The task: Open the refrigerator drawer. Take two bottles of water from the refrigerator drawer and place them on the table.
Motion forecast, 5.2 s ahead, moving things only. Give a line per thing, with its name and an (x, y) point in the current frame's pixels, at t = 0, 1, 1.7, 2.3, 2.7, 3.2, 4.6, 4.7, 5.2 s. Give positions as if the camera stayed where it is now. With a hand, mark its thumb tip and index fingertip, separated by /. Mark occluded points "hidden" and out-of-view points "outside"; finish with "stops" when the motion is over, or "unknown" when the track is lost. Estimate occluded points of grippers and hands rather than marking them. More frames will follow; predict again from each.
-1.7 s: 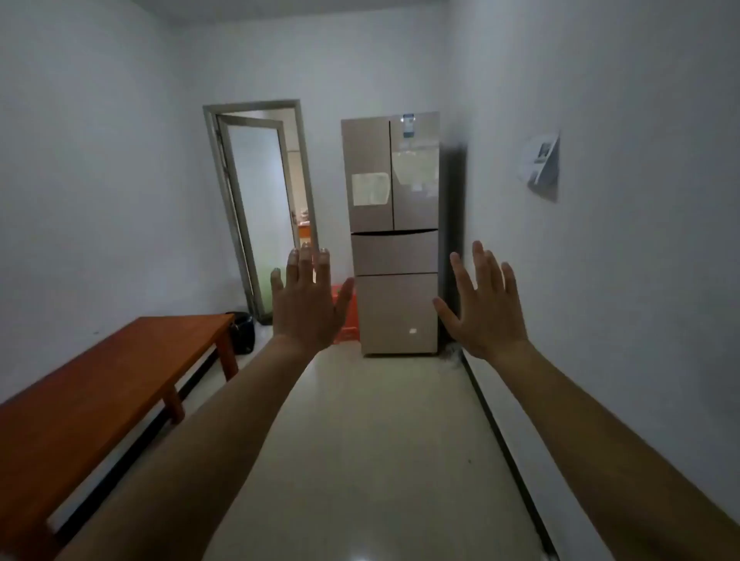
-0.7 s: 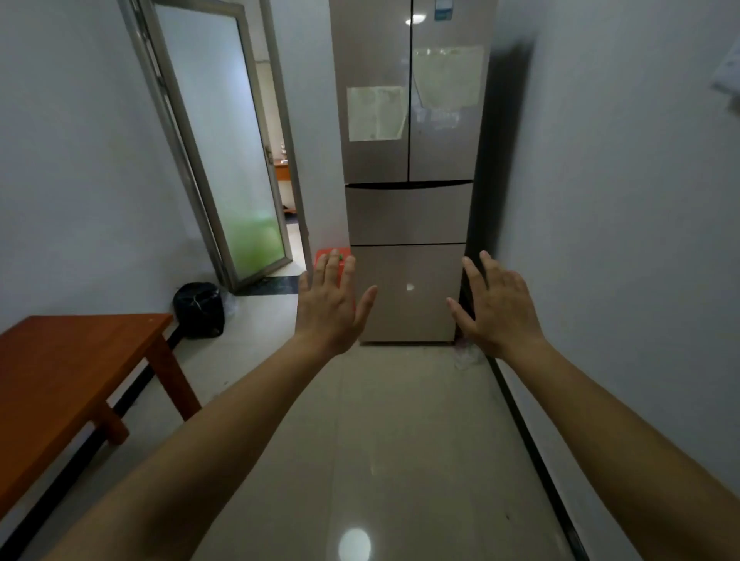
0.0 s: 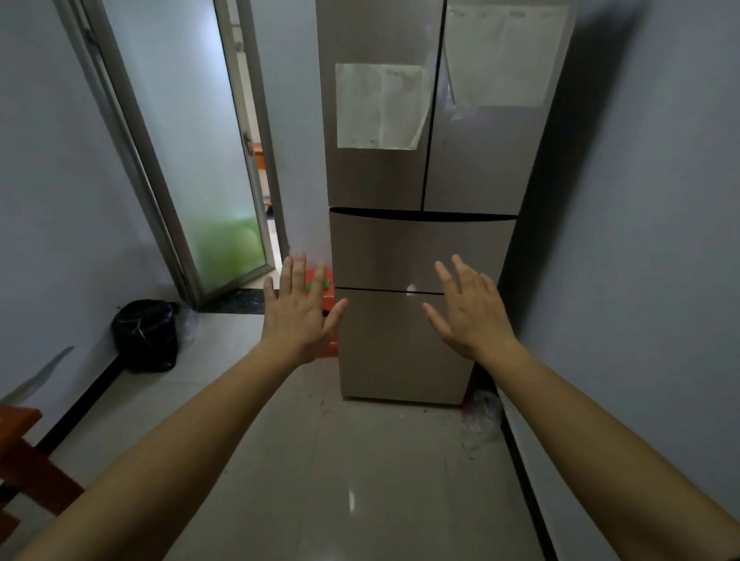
refrigerator middle compartment door: (416, 254) (425, 257) (435, 269) (434, 295) (500, 339) (555, 338) (551, 314) stops
left hand: (344, 296)/(319, 256) (355, 223)/(334, 210) (339, 213)/(336, 215) (379, 234)/(382, 250) (491, 267)/(506, 259) (542, 282)/(566, 265) (387, 230)/(395, 238) (389, 229)/(395, 238) (393, 246)/(397, 256)
right hand: (426, 304)/(443, 261) (378, 240)/(382, 219) (368, 245)/(382, 233) (398, 252)/(409, 262) (492, 283)/(510, 286) (591, 301)/(616, 292) (431, 234)/(426, 235) (431, 233)/(425, 234) (427, 249)/(423, 252)

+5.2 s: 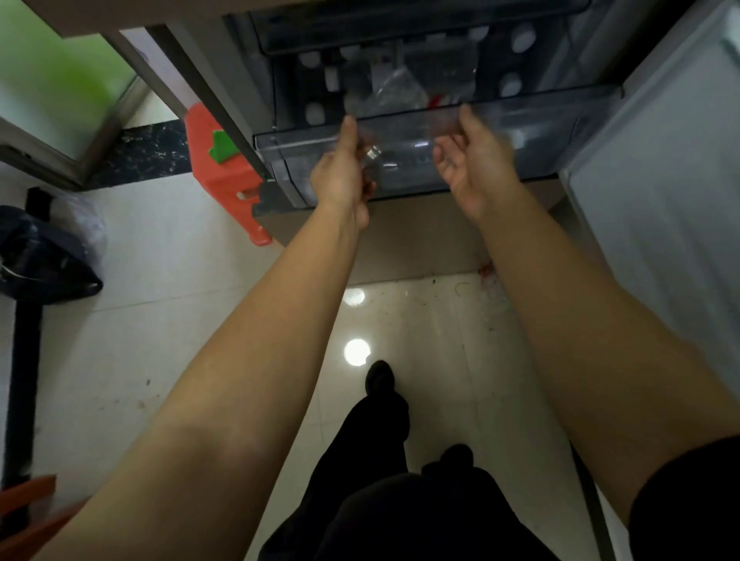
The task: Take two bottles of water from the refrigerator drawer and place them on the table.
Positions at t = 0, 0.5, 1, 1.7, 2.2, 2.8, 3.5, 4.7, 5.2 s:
clear plastic refrigerator drawer: (422, 127) (435, 158) (430, 146) (436, 154) stops
water bottle with red and white label: (395, 93) (395, 93) (395, 93) (403, 165) (356, 98) (379, 152) (411, 166) outside hidden
water bottle with red and white label: (410, 72) (410, 72) (410, 72) (394, 107) (457, 103) (491, 102) (481, 109) (154, 210) hidden
left hand: (355, 122)/(372, 144) (360, 197)/(366, 213) (370, 144)/(355, 159) (421, 193)/(395, 157) (394, 65)/(334, 71) (361, 95)/(322, 137) (406, 182)/(415, 132) outside unknown
right hand: (456, 111)/(444, 118) (468, 192)/(455, 193) (495, 147)/(507, 173) (430, 143)/(417, 86) (486, 138)/(496, 98) (495, 150)/(532, 118) (478, 163)/(511, 100) (187, 278)/(181, 141) outside

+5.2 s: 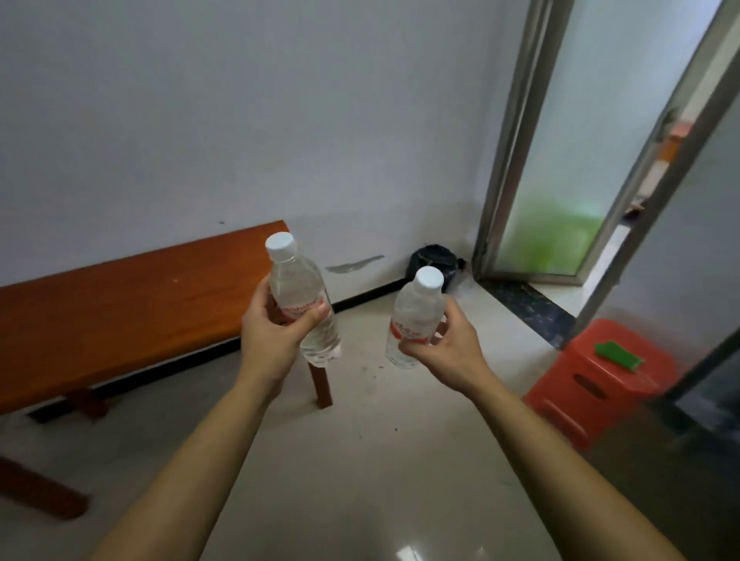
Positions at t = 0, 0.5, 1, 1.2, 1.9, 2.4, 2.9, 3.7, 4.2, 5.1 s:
water bottle with red and white label: (304, 303) (37, 279) (18, 232) (6, 233) (39, 241) (54, 241) (18, 221) hidden hidden hidden
water bottle with red and white label: (415, 318) (145, 281) (102, 225) (85, 216) (78, 227) (69, 232) (36, 213) hidden hidden hidden
left hand: (329, 306)/(295, 269) (69, 278)/(43, 259) (42, 238)/(9, 219) (28, 238)/outside (48, 244)/(33, 235) (61, 242)/(51, 236) (17, 190)/(14, 181) (231, 211)/(238, 167) (466, 303)/(494, 257) outside
right hand: (399, 345)/(417, 299) (147, 299)/(172, 265) (100, 241)/(111, 217) (85, 232)/(94, 211) (80, 240)/(95, 224) (71, 240)/(86, 227) (61, 185)/(77, 175) (278, 233)/(315, 201) (520, 377)/(594, 353) outside

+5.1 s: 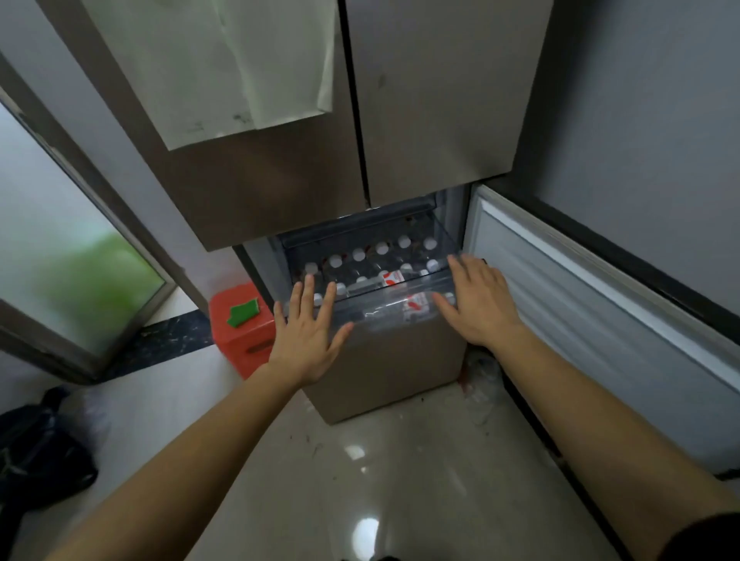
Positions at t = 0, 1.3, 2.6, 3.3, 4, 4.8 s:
water bottle with red and white label: (385, 281) (371, 286) (291, 264) outside hidden hidden
water bottle with red and white label: (405, 305) (406, 305) (366, 251) outside hidden hidden
left hand: (350, 320)/(330, 279) (356, 309)/(361, 280) (316, 281)/(277, 251) outside unknown
right hand: (435, 291)/(455, 260) (406, 299)/(426, 300) (352, 262)/(373, 218) outside unknown

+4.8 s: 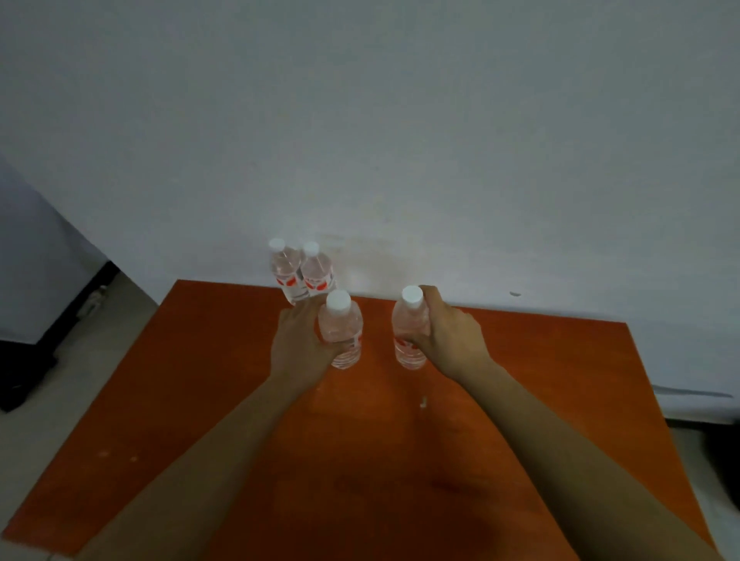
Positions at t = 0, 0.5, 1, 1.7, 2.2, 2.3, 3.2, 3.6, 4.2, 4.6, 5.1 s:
water bottle with red and white label: (341, 330) (357, 284) (353, 276) stops
water bottle with red and white label: (412, 329) (390, 288) (385, 278) stops
left hand: (355, 343)/(327, 296) (355, 282)/(350, 255) (348, 274)/(339, 240) (403, 269)/(385, 236) (653, 438)/(649, 335) outside unknown
right hand: (400, 328)/(418, 294) (377, 284)/(390, 260) (375, 271)/(387, 238) (506, 270)/(524, 239) outside outside unknown

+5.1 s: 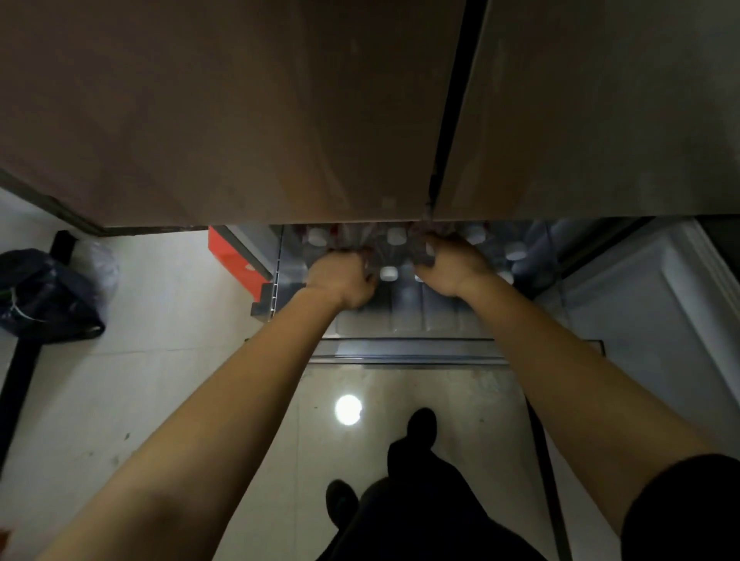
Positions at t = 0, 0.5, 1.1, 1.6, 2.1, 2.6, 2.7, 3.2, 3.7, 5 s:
water bottle with red and white label: (350, 278) (336, 280) (344, 293) (347, 289) (248, 293) outside outside hidden hidden outside
water bottle with red and white label: (425, 273) (442, 264) (427, 296) (414, 284) (340, 280) (79, 458) outside outside hidden outside
left hand: (375, 274)/(370, 259) (337, 291)/(319, 275) (346, 308)/(330, 256) (367, 309)/(333, 260) (279, 321)/(221, 257) outside outside unknown
right hand: (413, 263)/(417, 243) (427, 287)/(440, 272) (404, 308)/(441, 274) (395, 308)/(428, 255) (314, 326)/(331, 246) (63, 535)/(31, 421) outside unknown

